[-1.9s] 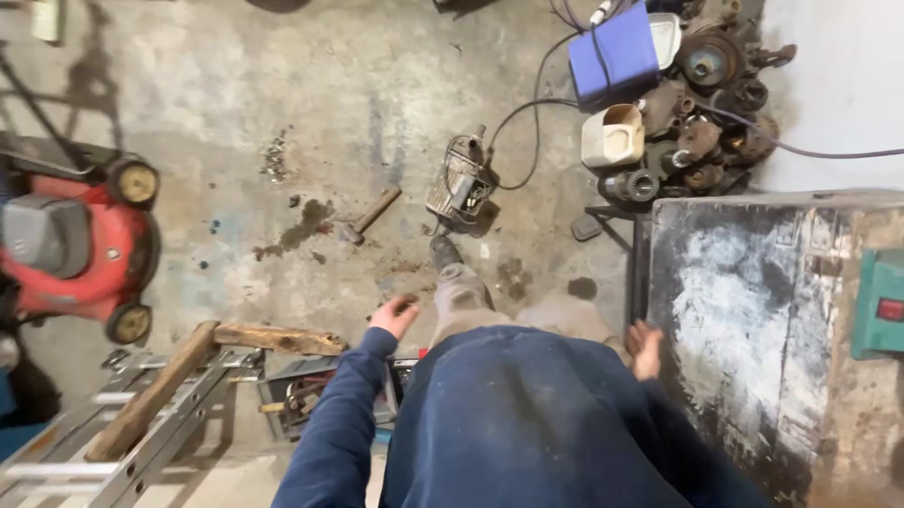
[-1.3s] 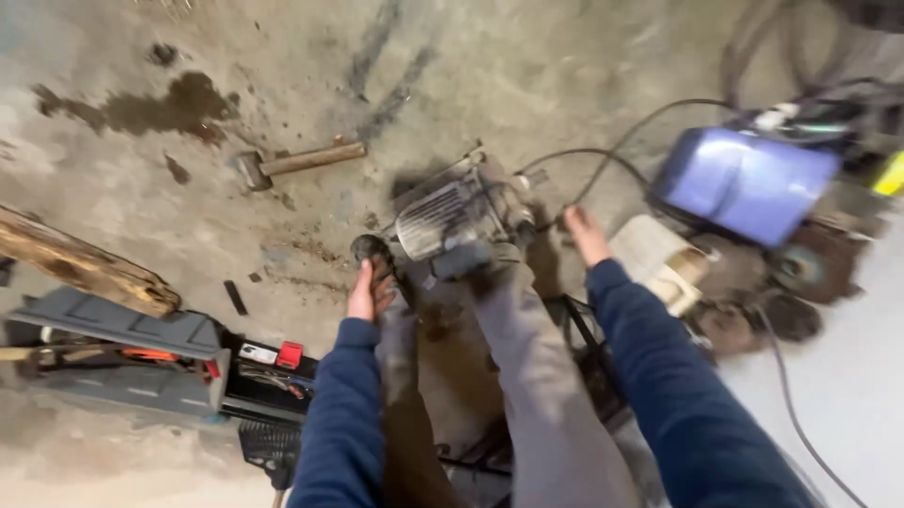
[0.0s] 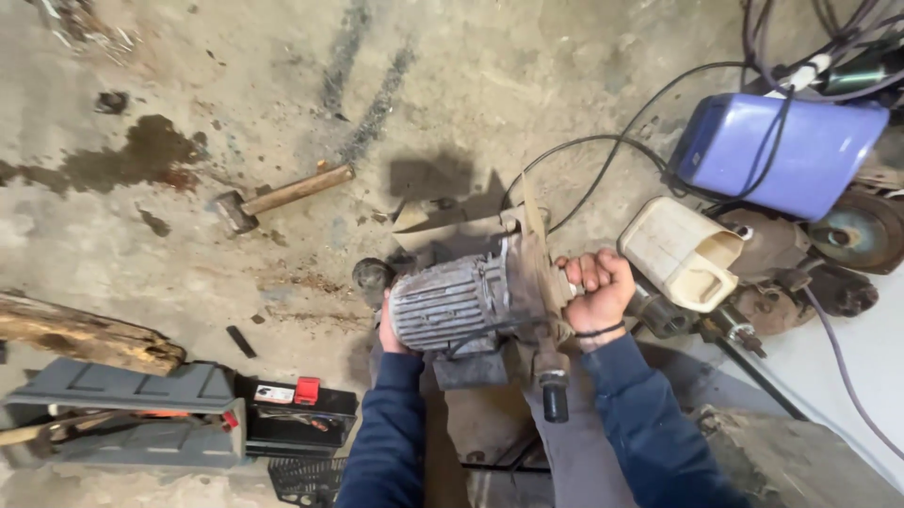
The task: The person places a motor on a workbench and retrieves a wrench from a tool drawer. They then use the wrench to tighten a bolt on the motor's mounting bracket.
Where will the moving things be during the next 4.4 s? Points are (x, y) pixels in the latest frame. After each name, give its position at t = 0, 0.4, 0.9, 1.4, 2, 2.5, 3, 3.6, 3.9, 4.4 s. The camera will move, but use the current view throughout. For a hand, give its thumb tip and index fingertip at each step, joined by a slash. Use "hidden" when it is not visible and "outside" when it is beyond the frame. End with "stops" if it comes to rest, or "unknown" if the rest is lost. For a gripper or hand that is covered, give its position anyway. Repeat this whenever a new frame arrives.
grey ribbed electric motor with mounting bracket: (466, 296) (489, 488) outside outside (727, 499) (657, 394) (716, 391) (750, 396) (743, 392) (759, 400)
left hand: (386, 292)/(411, 279) (364, 449)/(393, 413) outside outside (700, 479)/(696, 454) (598, 379)/(584, 369) (764, 477)/(745, 434) (766, 460)/(729, 399) (730, 434)/(693, 382) (768, 453)/(736, 391)
right hand: (607, 256)/(608, 280) (718, 489)/outside outside outside (848, 496)/(821, 479) (791, 364)/(758, 347) (764, 317)/(740, 305) (811, 355)/(790, 341) (818, 371)/(802, 356) (817, 376)/(796, 365)

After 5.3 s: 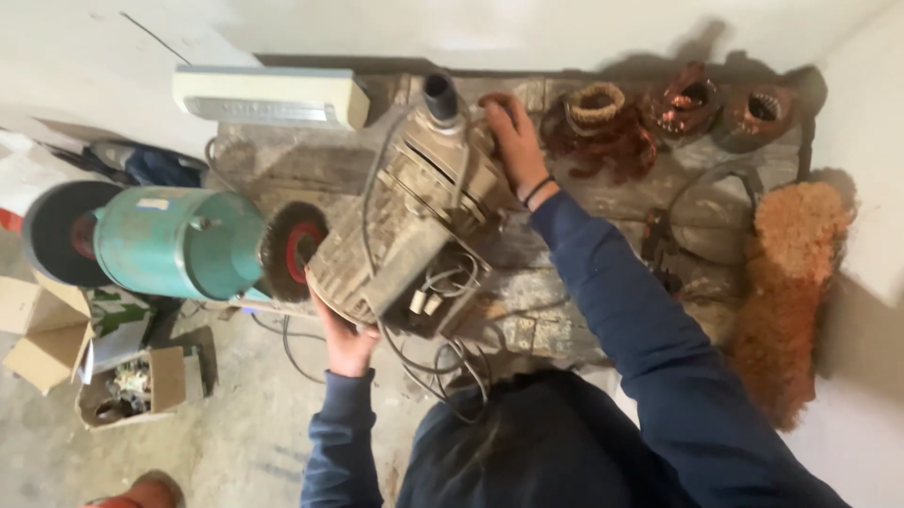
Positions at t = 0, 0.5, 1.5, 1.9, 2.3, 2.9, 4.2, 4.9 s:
grey ribbed electric motor with mounting bracket: (407, 226) (423, 221) (504, 272) (497, 270) (492, 264) (483, 266) (481, 278) (469, 271)
left hand: (368, 327)/(314, 267) (373, 328)/(306, 252) (415, 228)/(459, 241) (411, 239)/(450, 260) (409, 238)/(440, 263) (376, 288)/(388, 263) (417, 279)/(418, 238) (427, 318)/(398, 290)
right hand: (492, 108)/(482, 106) (539, 137)/(493, 138) (631, 263)/(599, 253) (604, 259)/(577, 254) (599, 256)/(578, 248) (580, 365)/(594, 320) (571, 375)/(587, 347) (608, 285)/(601, 260)

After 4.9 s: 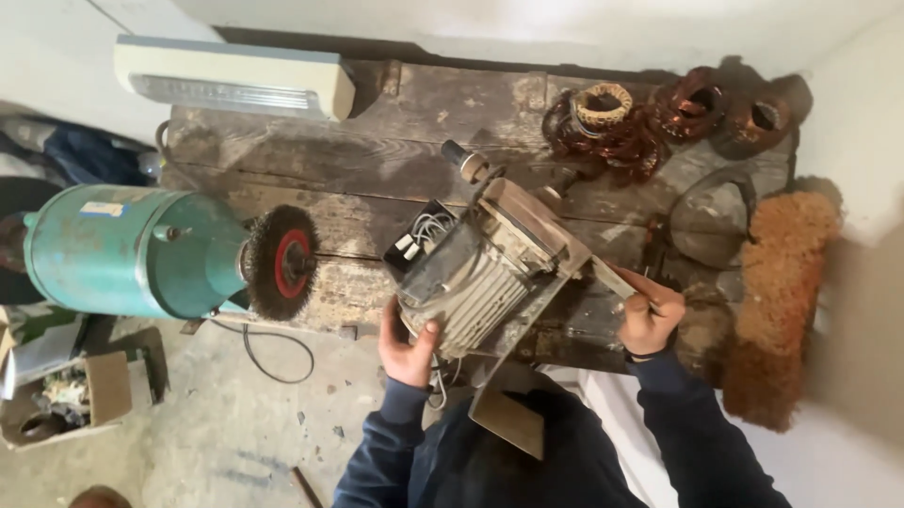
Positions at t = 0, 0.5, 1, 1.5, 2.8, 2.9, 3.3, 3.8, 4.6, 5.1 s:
grey motor power cord: (439, 384) (439, 384) (439, 384) (432, 387) (95, 192) (24, 150) (271, 178) (258, 137) (246, 132) (246, 132)
left hand: (434, 325)/(398, 294) (441, 346)/(406, 309) (416, 355)/(403, 310) (421, 396)/(412, 357) unknown
right hand: (634, 294)/(617, 265) (641, 279)/(615, 253) (641, 337)/(665, 317) (519, 448)/(526, 439) (525, 450)/(521, 429) (541, 452)/(539, 432) (564, 465)/(568, 451) (521, 430)/(527, 420) (547, 436)/(550, 420) (479, 507)/(470, 466)

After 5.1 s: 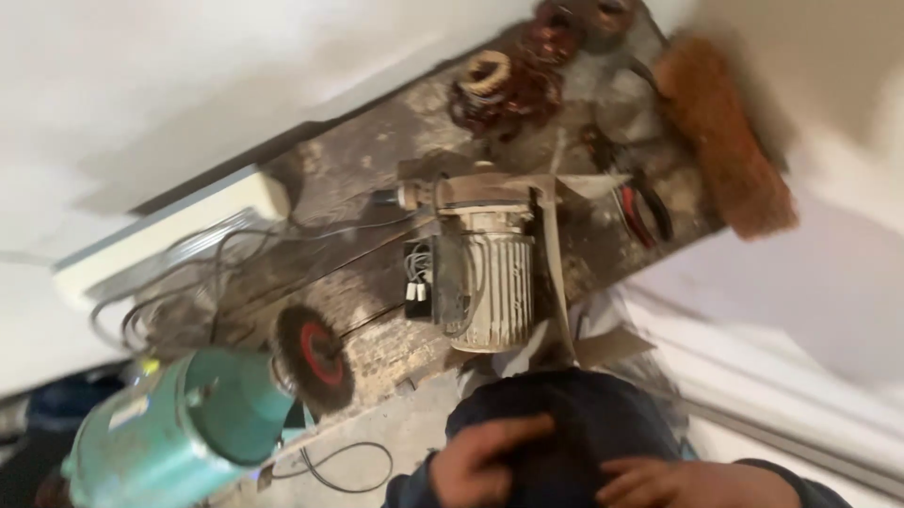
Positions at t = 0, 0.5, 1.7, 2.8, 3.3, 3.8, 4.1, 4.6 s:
left hand: (514, 450)/(526, 409) (515, 456)/(514, 433) outside outside (598, 434)/(599, 424) (603, 431)/(607, 422) (615, 435)/(618, 432) outside/(572, 500)
right hand: (612, 442)/(581, 417) (577, 487)/(554, 451) outside outside outside outside outside outside

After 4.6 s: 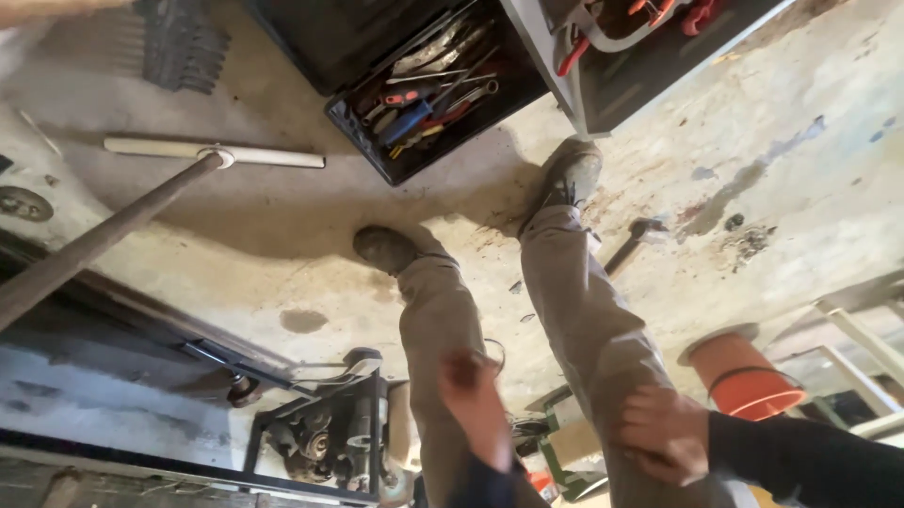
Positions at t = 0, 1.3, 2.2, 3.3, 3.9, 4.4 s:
left hand: (489, 360)/(470, 345) outside outside outside outside/(449, 474) (447, 446)/(445, 415)
right hand: (633, 462)/(606, 438) outside outside outside (601, 397)/(598, 376) (481, 152)/(478, 141)

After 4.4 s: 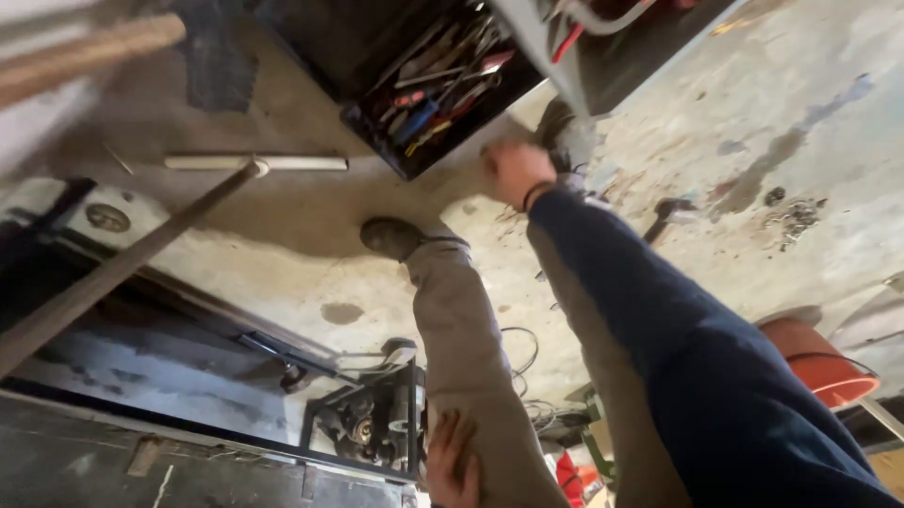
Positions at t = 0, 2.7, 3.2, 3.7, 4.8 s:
right hand: (490, 165)/(487, 154) (469, 79)/(471, 51) (487, 78)/(493, 55) (482, 76)/(494, 61) (636, 454)/(662, 447)

